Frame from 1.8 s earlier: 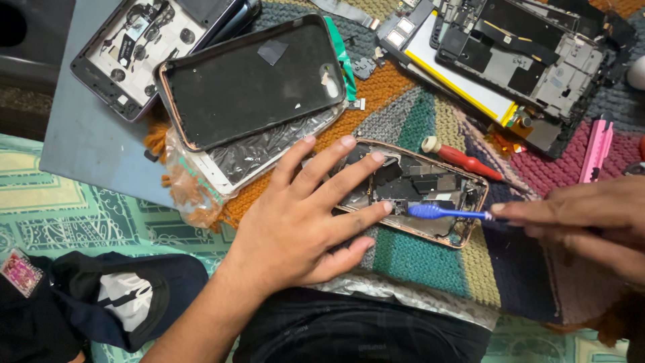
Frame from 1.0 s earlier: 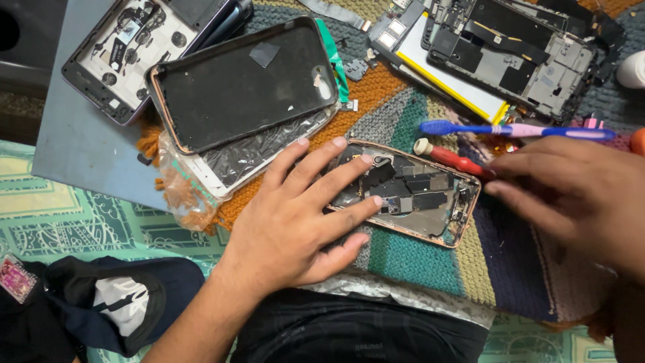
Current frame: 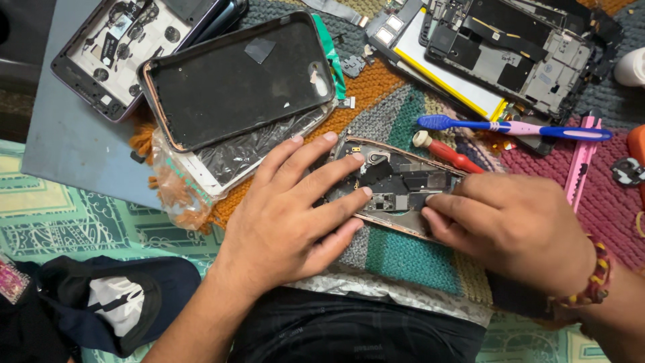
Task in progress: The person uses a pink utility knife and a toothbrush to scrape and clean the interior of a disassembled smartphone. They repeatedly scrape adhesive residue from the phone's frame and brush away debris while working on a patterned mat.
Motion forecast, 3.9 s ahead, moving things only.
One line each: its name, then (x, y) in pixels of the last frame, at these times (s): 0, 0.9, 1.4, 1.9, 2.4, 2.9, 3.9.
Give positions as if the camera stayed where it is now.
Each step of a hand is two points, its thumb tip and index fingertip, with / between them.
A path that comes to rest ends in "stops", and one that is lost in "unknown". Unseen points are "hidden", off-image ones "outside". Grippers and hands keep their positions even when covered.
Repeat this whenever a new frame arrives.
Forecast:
blue and pink toothbrush: (513, 127) (514, 125) (511, 128) (498, 132) (495, 144) stops
pink utility knife: (579, 169) (579, 169) (575, 180) (579, 226) (568, 248) (537, 266) (550, 169)
left hand: (357, 224)/(364, 195) (355, 226)/(366, 201) (356, 229)/(363, 200) (383, 241)/(378, 202) (396, 256)/(378, 209) (383, 244)/(377, 209) (378, 237)/(380, 208)
right hand: (429, 218)/(433, 203) (533, 141)/(539, 125) (555, 189)/(566, 166) (592, 244)/(611, 220) (549, 273)/(581, 260) (472, 264)/(483, 259) (495, 198)/(513, 179)

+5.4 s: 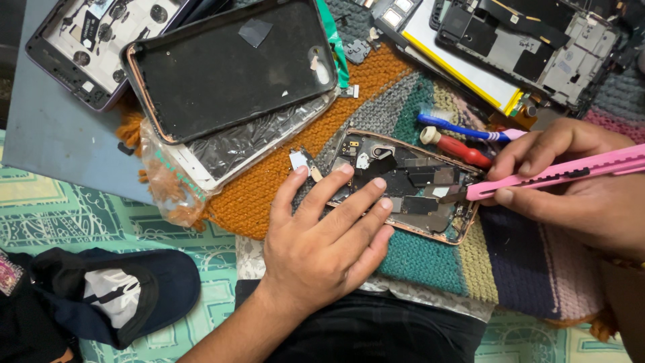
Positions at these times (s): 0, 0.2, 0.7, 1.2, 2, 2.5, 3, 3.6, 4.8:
pink utility knife: (569, 171) (568, 172) (568, 195) (566, 244) (554, 272) stops
right hand: (508, 193)/(527, 173) (504, 194)/(527, 175) (501, 206)/(529, 194) (505, 243)/(530, 232) (479, 253)/(507, 249) (479, 252)/(509, 247) (477, 250)/(507, 247) stops

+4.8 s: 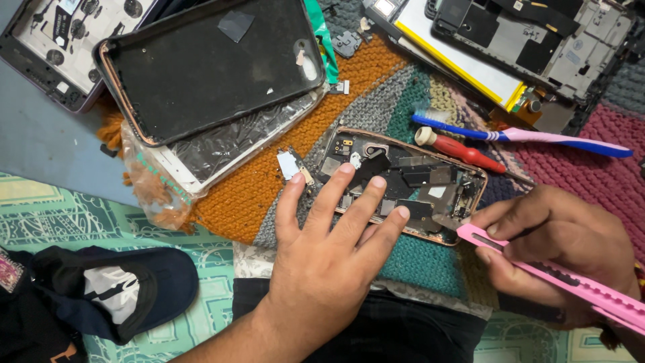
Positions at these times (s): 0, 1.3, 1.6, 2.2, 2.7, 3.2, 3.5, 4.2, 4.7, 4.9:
pink utility knife: (562, 277) (554, 289) (550, 293) (553, 293) (553, 291) (551, 292) (569, 266) (564, 241) stops
right hand: (479, 253)/(508, 249) (490, 266)/(502, 251) (485, 268)/(495, 255) (475, 268)/(499, 253) (470, 261)/(499, 254) (468, 264)/(494, 253) (488, 243)/(516, 239) (497, 240)/(507, 231) stops

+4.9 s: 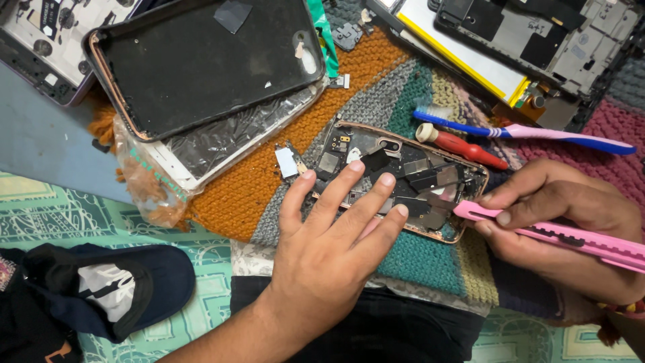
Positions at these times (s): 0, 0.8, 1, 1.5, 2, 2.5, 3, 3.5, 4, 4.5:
pink utility knife: (563, 236) (567, 189) (567, 166) (561, 148) (564, 155) (563, 155) (558, 144) (551, 146) (537, 162) (568, 170)
right hand: (495, 236)/(505, 227) (503, 193)/(526, 178) (504, 177)/(523, 166) (501, 166)/(511, 158) (508, 168)/(520, 153) (504, 172)/(514, 159) (497, 167)/(507, 160) (495, 172)/(504, 170) (487, 189)/(497, 182) (511, 187)/(530, 164)

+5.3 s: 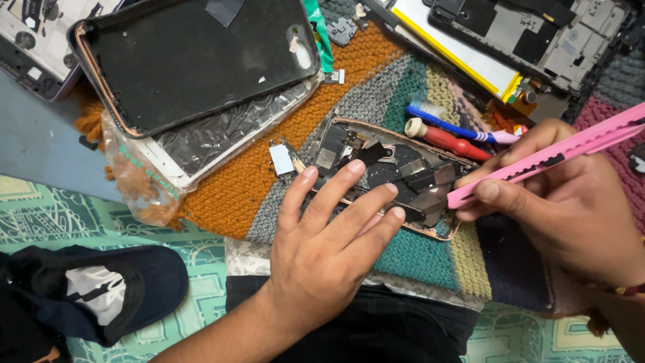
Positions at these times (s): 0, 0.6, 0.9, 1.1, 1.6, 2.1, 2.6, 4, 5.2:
pink utility knife: (554, 155) (547, 158) (574, 157) (584, 137) (578, 134) (480, 136) (480, 136) (480, 136) (528, 115)
left hand: (384, 232)/(396, 215) (386, 229)/(396, 213) (384, 227)/(395, 213) (375, 227)/(393, 207) (368, 226)/(387, 203) stops
right hand: (494, 182)/(506, 168) (489, 188)/(503, 177) (527, 190)/(527, 170) (527, 178)/(512, 160) (506, 177)/(520, 139) (465, 202)/(480, 178) (427, 217)/(436, 204) (448, 205)/(440, 190) (526, 154)/(551, 111)

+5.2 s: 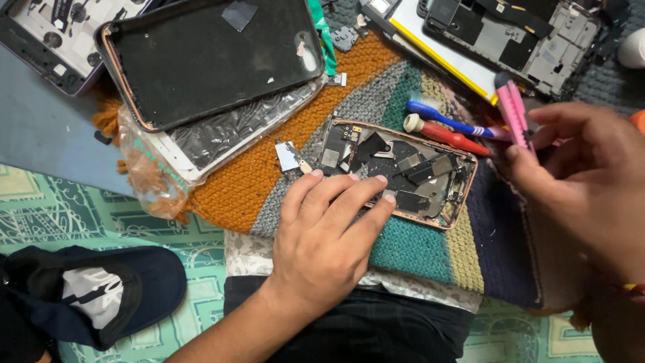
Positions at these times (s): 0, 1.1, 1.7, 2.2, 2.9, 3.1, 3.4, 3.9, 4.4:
pink utility knife: (515, 119) (528, 143) (553, 207) (546, 157) (508, 101) (508, 102) (502, 104) (495, 105) (487, 107)
right hand: (514, 155)/(534, 117) (510, 193)/(506, 126) (500, 218)/(507, 205) (509, 176)/(492, 175) (480, 153)/(463, 137) (480, 154)/(466, 141) (474, 154)/(461, 150) (470, 155)/(454, 146) (462, 156)/(445, 145)

